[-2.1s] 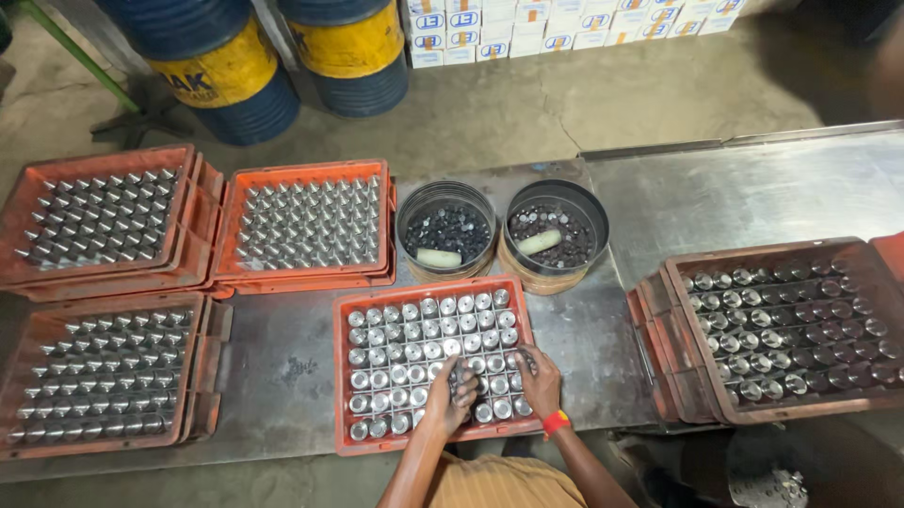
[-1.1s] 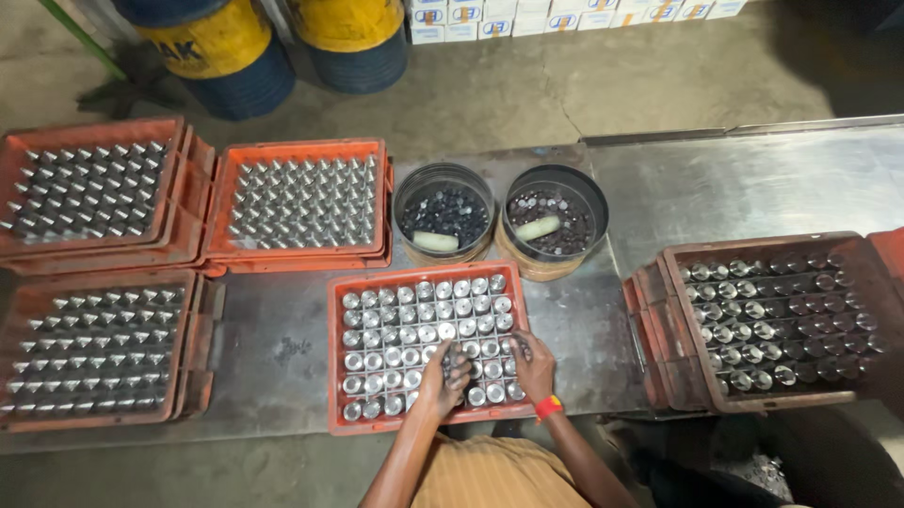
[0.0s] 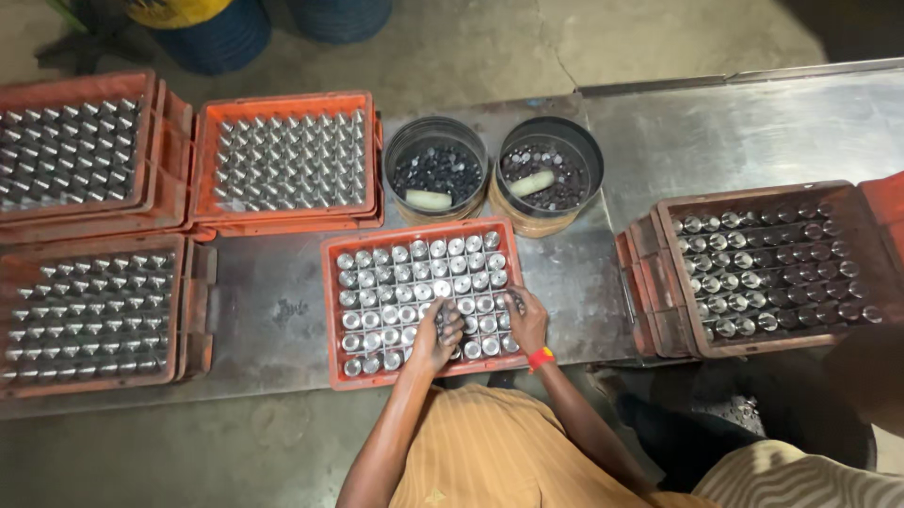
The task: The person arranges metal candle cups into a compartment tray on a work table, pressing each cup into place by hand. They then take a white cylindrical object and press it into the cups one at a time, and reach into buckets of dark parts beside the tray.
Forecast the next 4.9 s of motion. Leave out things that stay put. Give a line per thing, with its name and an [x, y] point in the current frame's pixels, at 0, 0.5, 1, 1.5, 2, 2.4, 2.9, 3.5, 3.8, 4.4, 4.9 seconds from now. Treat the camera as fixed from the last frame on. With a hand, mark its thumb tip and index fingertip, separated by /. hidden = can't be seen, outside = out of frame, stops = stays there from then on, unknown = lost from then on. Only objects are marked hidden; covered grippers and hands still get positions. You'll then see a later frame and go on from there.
handful of small dark parts: [446, 323] [450, 324] [453, 339] [414, 338] [397, 332] [404, 329] [412, 326] [402, 323] [342, 348] [332, 351] [344, 345]
left hand: [442, 299]/[449, 309] [444, 299]/[452, 309] [441, 316]/[450, 325] [409, 316]/[415, 322] [388, 310]/[398, 320] [400, 306]/[408, 312] [406, 304]/[422, 310] [404, 312]/[413, 300] [327, 326]/[342, 331] [317, 329]/[332, 332] [332, 330]/[342, 327]
right hand: [504, 292]/[509, 285] [506, 292]/[509, 285] [509, 297]/[511, 287] [499, 304]/[499, 294] [497, 289]/[522, 273] [493, 285]/[512, 266] [494, 294]/[509, 271] [423, 320]/[416, 308] [363, 305]/[362, 299] [331, 284]/[332, 276] [354, 295]/[356, 291]

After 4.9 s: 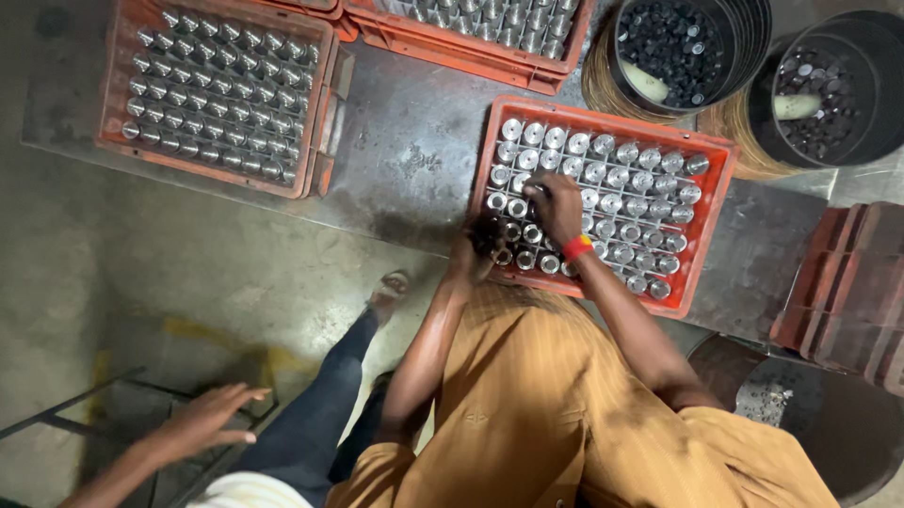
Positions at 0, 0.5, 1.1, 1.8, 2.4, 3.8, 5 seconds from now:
handful of small dark parts: [487, 234] [502, 230] [495, 237] [502, 237] [535, 238] [558, 247] [585, 249]
left hand: [479, 213]/[491, 214] [503, 212]/[506, 203] [496, 212]/[501, 213] [491, 218]/[507, 220] [539, 230]/[545, 214] [521, 210]/[578, 204] [539, 218]/[603, 208]
right hand: [525, 188]/[529, 184] [525, 198]/[522, 190] [539, 179]/[546, 178] [569, 201]/[571, 196] [546, 233]/[542, 227] [631, 214]/[633, 206] [641, 210]/[645, 208]

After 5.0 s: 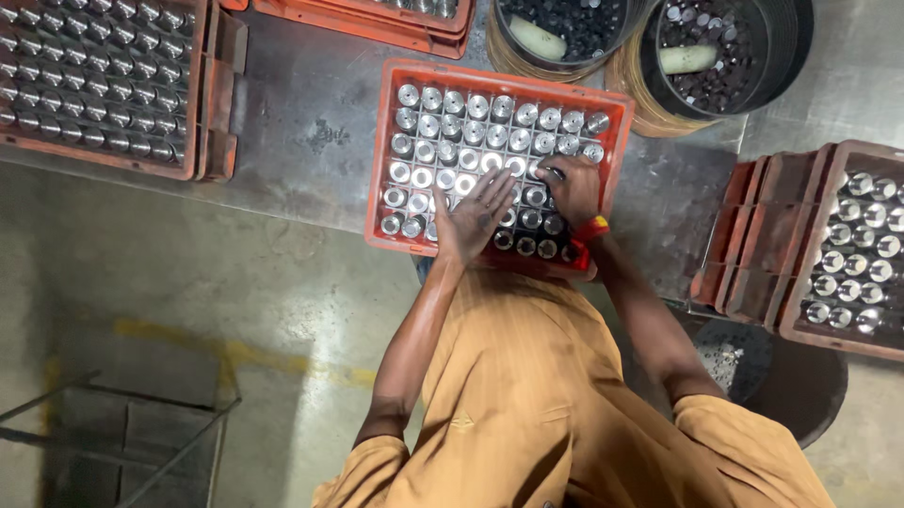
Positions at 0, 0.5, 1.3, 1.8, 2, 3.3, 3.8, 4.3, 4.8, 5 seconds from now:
handful of small dark parts: [482, 212] [520, 208] hidden hidden hidden hidden hidden hidden hidden hidden
handful of small dark parts: hidden hidden hidden hidden [699, 79] [512, 206] [483, 205] stops
left hand: [430, 182]/[498, 169] [465, 170]/[525, 151] [451, 210]/[489, 188] [491, 228]/[484, 223] [483, 232]/[479, 221] [501, 183]/[523, 185] [482, 177]/[493, 186] [465, 179]/[482, 185] [467, 181]/[484, 185] [473, 184]/[489, 182]
right hand: [539, 169]/[543, 167] [524, 215]/[527, 196] [588, 152]/[592, 148] [659, 105]/[648, 78] [672, 67]/[673, 65] [572, 179]/[554, 175] [589, 165]/[590, 160] [573, 180]/[569, 174] [573, 188]/[570, 188] [594, 165]/[592, 149]

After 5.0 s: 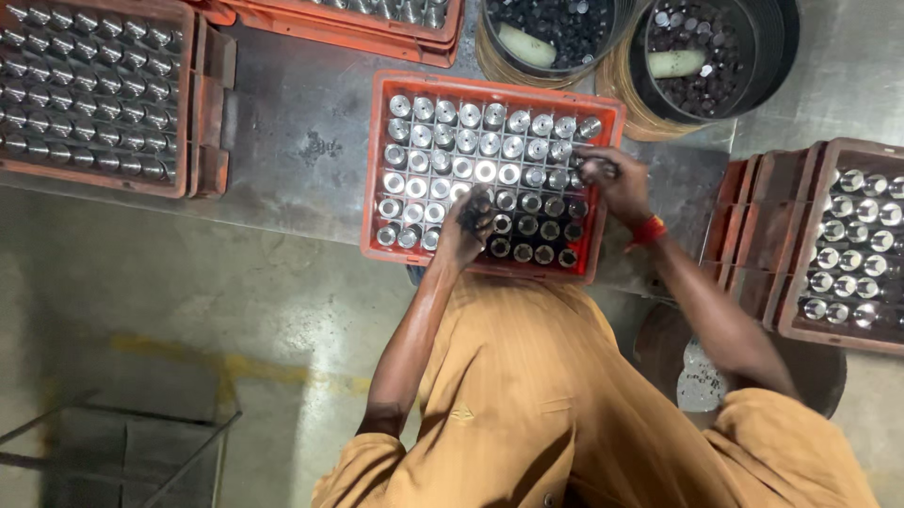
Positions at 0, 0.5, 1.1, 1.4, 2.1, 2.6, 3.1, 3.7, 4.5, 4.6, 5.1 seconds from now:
handful of small dark parts: [476, 210] [476, 213] [461, 213] [391, 208] [365, 185] [363, 207] [394, 194] [385, 200] [371, 187] [364, 187] [395, 190]
left hand: [468, 193]/[484, 190] [461, 191]/[479, 198] [466, 197]/[476, 199] [382, 188]/[394, 184] [374, 167]/[376, 159] [351, 184]/[360, 185] [392, 173]/[402, 185] [368, 174]/[386, 181] [336, 169]/[370, 143] [323, 169]/[364, 142] [371, 162]/[406, 150]
right hand: [588, 170]/[586, 154] [586, 184]/[589, 179] [470, 208]/[468, 196] [417, 148]/[418, 140] [406, 138]/[406, 132] [390, 98]/[393, 90] [402, 178]/[398, 169] [420, 122]/[424, 114] [415, 99]/[420, 94] [416, 93]/[421, 86] [400, 204]/[399, 185]

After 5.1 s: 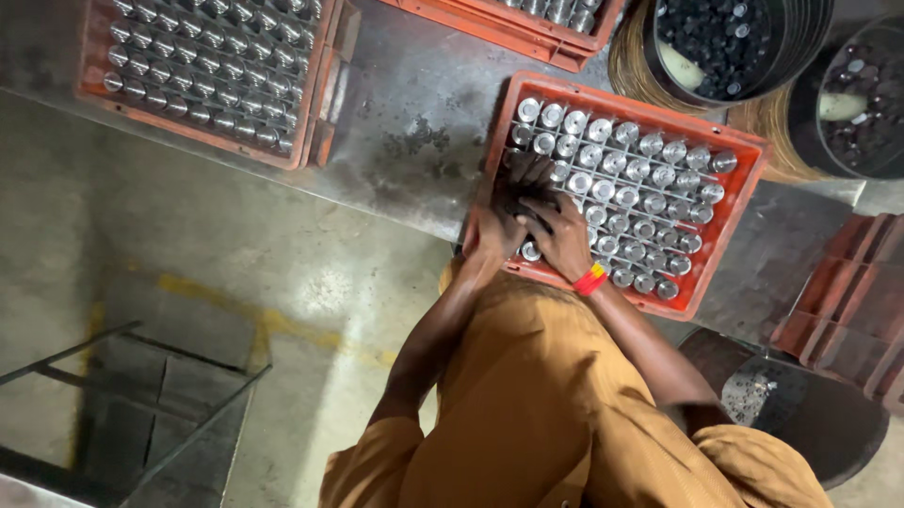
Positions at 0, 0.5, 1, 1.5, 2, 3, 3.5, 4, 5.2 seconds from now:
handful of small dark parts: [511, 200] [518, 205] [517, 209] [507, 202] [518, 203] [524, 213] [531, 202] [521, 205] [554, 220]
left hand: [492, 168]/[530, 162] [508, 186]/[532, 171] [517, 186]/[522, 194] [486, 175]/[519, 163] [477, 181]/[533, 166] [482, 187]/[546, 170] [489, 168]/[551, 155] [485, 178]/[543, 165] [519, 183]/[589, 184]
right hand: [522, 220]/[525, 200] [580, 155]/[584, 149] [568, 155]/[572, 141] [577, 127]/[581, 121] [559, 198]/[564, 176] [591, 156]/[596, 154] [575, 201]/[580, 188] [582, 190]/[587, 182] [611, 206]/[610, 194]

